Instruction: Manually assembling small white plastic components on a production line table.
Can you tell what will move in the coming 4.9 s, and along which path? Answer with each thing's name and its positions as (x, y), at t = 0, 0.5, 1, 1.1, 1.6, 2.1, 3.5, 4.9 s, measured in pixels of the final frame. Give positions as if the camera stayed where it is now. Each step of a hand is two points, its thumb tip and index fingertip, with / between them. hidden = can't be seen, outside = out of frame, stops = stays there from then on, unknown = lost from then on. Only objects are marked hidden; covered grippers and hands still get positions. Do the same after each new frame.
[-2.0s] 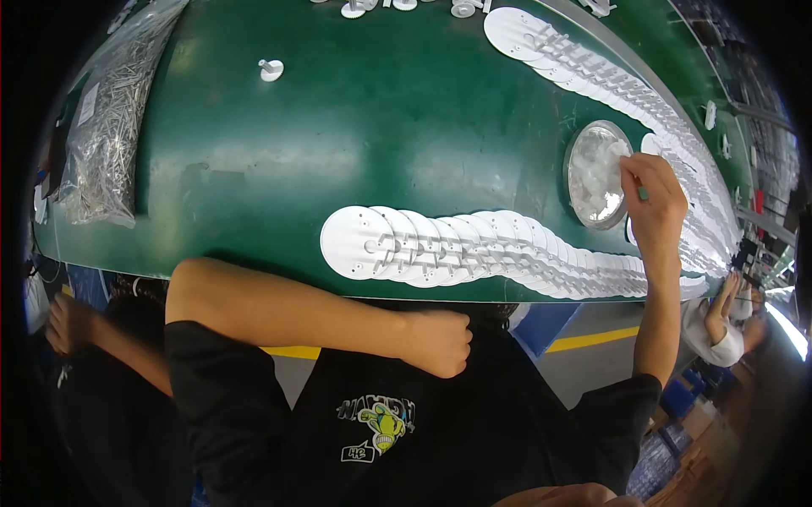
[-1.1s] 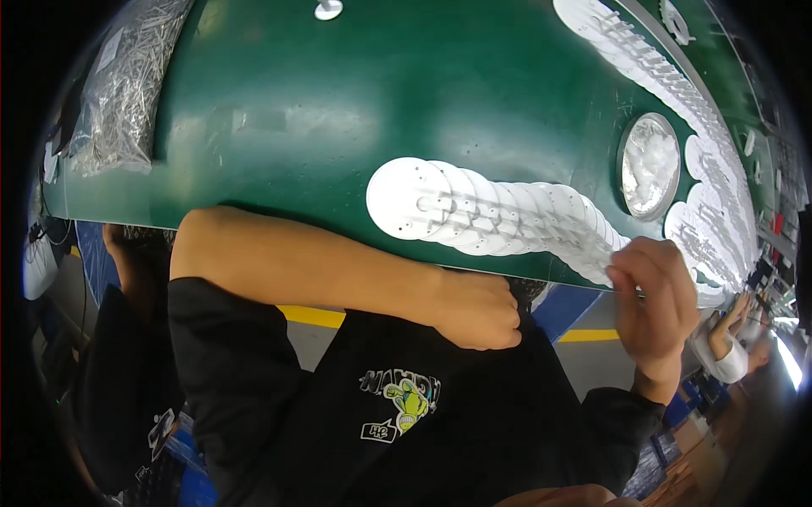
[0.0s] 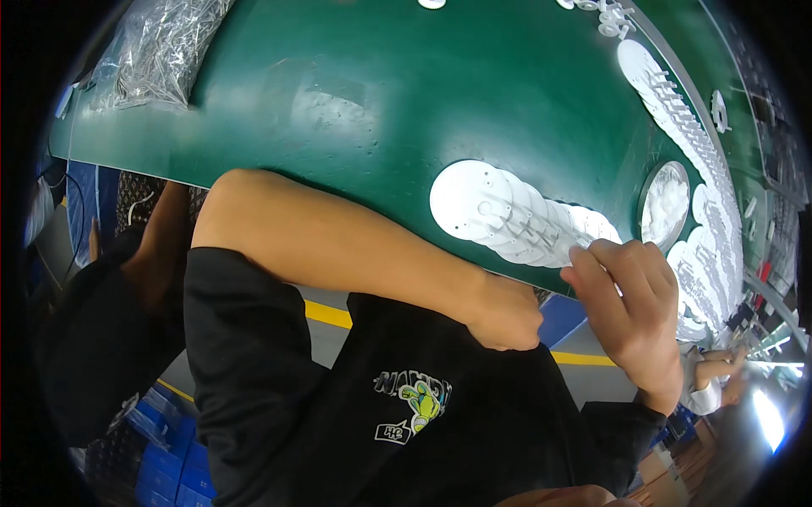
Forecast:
small white plastic gear with shaft: hidden hidden hidden hidden hidden hidden (493, 351) (687, 201)
left hand: (503, 343)/(501, 332) (507, 339)/(507, 327) (505, 336)/(510, 322) (508, 335)/(515, 320) (508, 332)/(516, 321) (511, 337)/(518, 327) (551, 308)/(552, 332) (538, 341)/(541, 343)
right hand: (583, 282)/(586, 256) (633, 35)/(632, 0) (590, 21)/(583, 1) (589, 22)/(580, 2) outside outside (495, 369)/(500, 360) (686, 204)/(691, 201)

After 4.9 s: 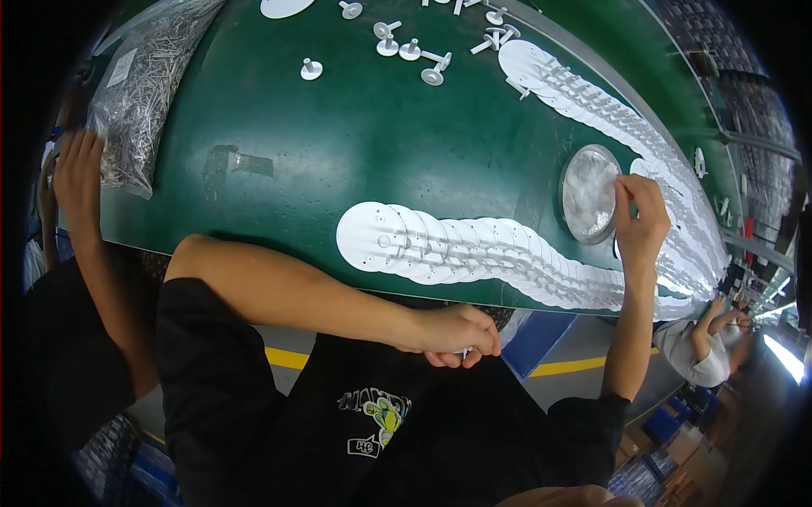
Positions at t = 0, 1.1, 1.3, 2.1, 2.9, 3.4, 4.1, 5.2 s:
small white plastic gear with shaft: (617, 181) (625, 241) (555, 280) (448, 267) (464, 262) (457, 275) hidden hidden
small white plastic gear with shaft: (464, 354) (472, 356) (485, 343) hidden hidden hidden (518, 360) (612, 240)
left hand: (484, 355)/(491, 357) (487, 358)/(493, 356) (496, 369)/(496, 369) (495, 362)/(502, 354) (505, 351)/(500, 356) (498, 355)/(498, 357) (514, 360)/(504, 370) (505, 358)/(505, 364)
right hand: (617, 185)/(620, 180) (623, 247)/(631, 243) (551, 283)/(567, 274) (466, 291)/(454, 269) (480, 287)/(471, 266) (478, 304)/(460, 273) (510, 367)/(515, 351) (619, 252)/(619, 245)

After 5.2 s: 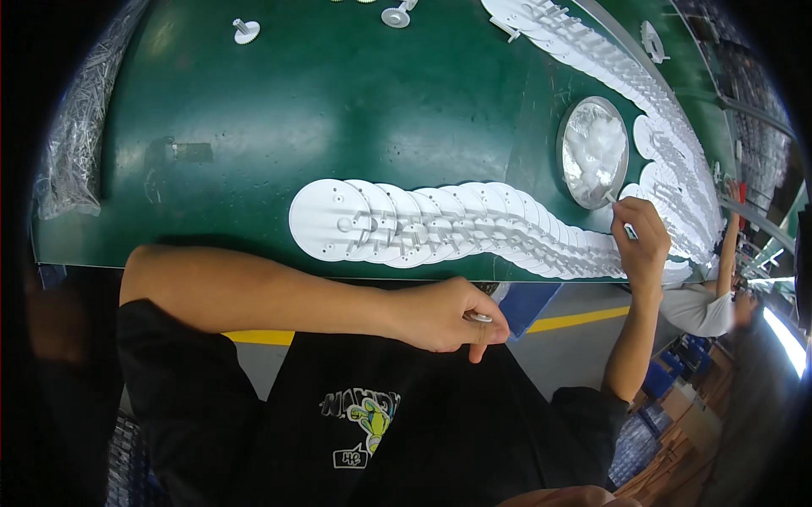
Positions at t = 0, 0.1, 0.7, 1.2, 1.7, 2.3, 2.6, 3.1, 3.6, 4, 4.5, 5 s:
small white plastic gear with shaft: (613, 202) (609, 202) (633, 206) (458, 244) (423, 243) (414, 252) (401, 242) (413, 247) hidden hidden hidden hidden
small white plastic gear with shaft: (478, 317) (480, 317) (482, 310) (505, 316) (505, 309) (504, 311) (505, 310) (509, 312) (504, 320) (499, 328) (617, 199) (614, 200)
left hand: (500, 337)/(500, 340) (502, 336)/(503, 337) (493, 328)/(489, 337) (508, 336)/(499, 332) (512, 333)/(504, 328) (512, 331)/(502, 325) (510, 334)/(501, 327) (514, 340)/(514, 322) (521, 314)/(506, 332) (512, 319)/(494, 325) (485, 341)/(477, 335) (473, 334)/(476, 321)
right hand: (620, 215)/(622, 208) (617, 223)/(617, 212) (636, 210)/(640, 207) (481, 283)/(457, 239) (461, 270)/(428, 259) (446, 276)/(409, 262) (427, 261)/(403, 249) (434, 261)/(421, 248) (487, 358)/(505, 330) (503, 333)/(514, 331) (624, 203)/(623, 196) (620, 210)/(617, 200)

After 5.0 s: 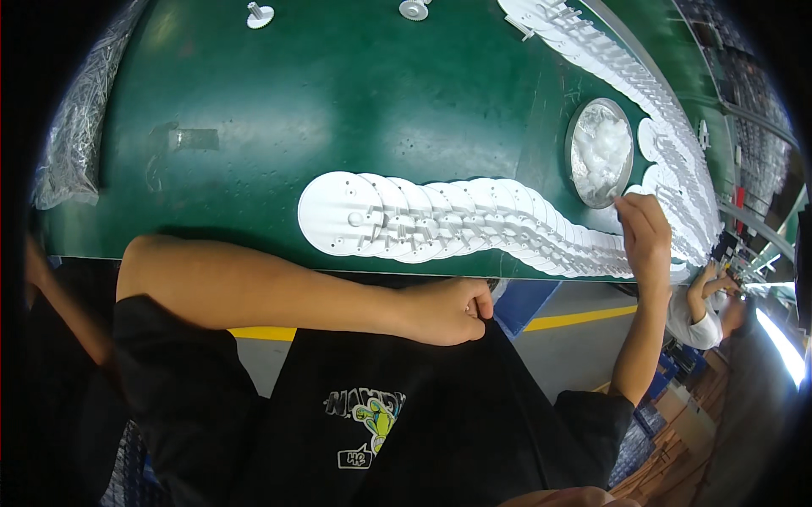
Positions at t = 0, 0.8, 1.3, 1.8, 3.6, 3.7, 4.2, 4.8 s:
small white plastic gear with shaft: (618, 200) (616, 216) (453, 229) (396, 237) hidden hidden hidden hidden
small white plastic gear with shaft: hidden hidden hidden hidden hidden hidden (515, 337) (672, 195)
left hand: (478, 330)/(480, 318) (466, 323)/(470, 323) (498, 331)/(491, 329) (527, 321)/(498, 328) (524, 346)/(494, 327) (522, 352)/(494, 330) (516, 364)/(497, 328) (502, 356)/(480, 340)
right hand: (623, 210)/(621, 201) (620, 223)/(627, 217) (449, 247)/(472, 219) (405, 256)/(407, 237) (475, 349)/(487, 309) (479, 358)/(488, 318) (499, 341)/(507, 323) (656, 203)/(662, 183)

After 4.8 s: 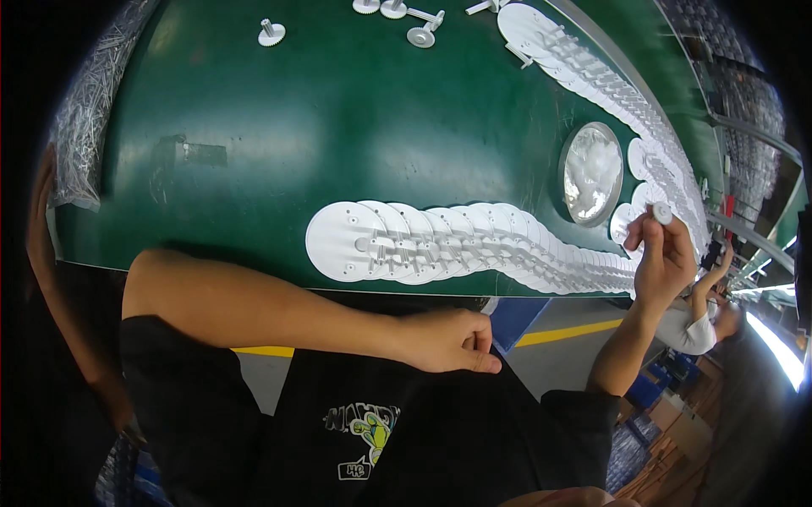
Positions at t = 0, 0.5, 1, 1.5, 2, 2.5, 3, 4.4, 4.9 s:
small white plastic gear with shaft: (661, 213) (636, 151) (629, 151) (621, 148) (627, 195) (614, 216) (610, 228) (600, 251) (612, 290)
left hand: (497, 373)/(475, 358) (497, 381)/(476, 362) (498, 380)/(477, 362) (492, 376)/(475, 363) (488, 373)/(475, 363) (485, 369)/(474, 360) (458, 341)/(468, 341) (487, 379)/(491, 377) outside
right hand: (646, 221)/(651, 202) (640, 166)/(643, 153) (636, 157)/(637, 154) (626, 159)/(630, 157) (632, 202)/(631, 199) (615, 217)/(619, 211) (615, 232)/(618, 235) (600, 255)/(608, 253) (612, 299)/(619, 297)

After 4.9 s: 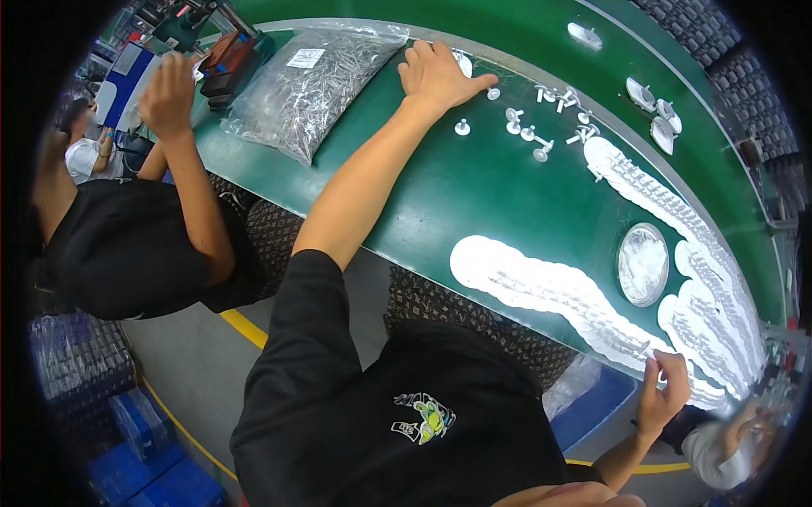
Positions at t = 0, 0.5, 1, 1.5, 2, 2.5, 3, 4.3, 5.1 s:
small white plastic gear with shaft: (652, 354) (647, 370) (643, 359) (636, 362) (635, 357) (641, 363) (622, 333) (491, 262) (492, 266)
white plastic disc assembly with pegs: (454, 63) (431, 69) (456, 82) (445, 129) (439, 143) (433, 148) (472, 269) (467, 269) (474, 266)
left hand: (485, 76)/(435, 47) (448, 83)/(422, 58) (468, 93)/(449, 58) (461, 142)/(440, 108) (446, 167)/(436, 116) (442, 169)/(440, 129) (467, 293)/(495, 251) (458, 289)/(475, 240) (463, 286)/(483, 240)
right hand: (652, 363)/(657, 359) (648, 376)/(653, 374) (641, 365)/(646, 363) (636, 368)/(642, 366) (635, 365)/(639, 361) (643, 369)/(646, 365) (623, 338)/(627, 329) (501, 272)/(501, 259) (506, 278)/(504, 260)

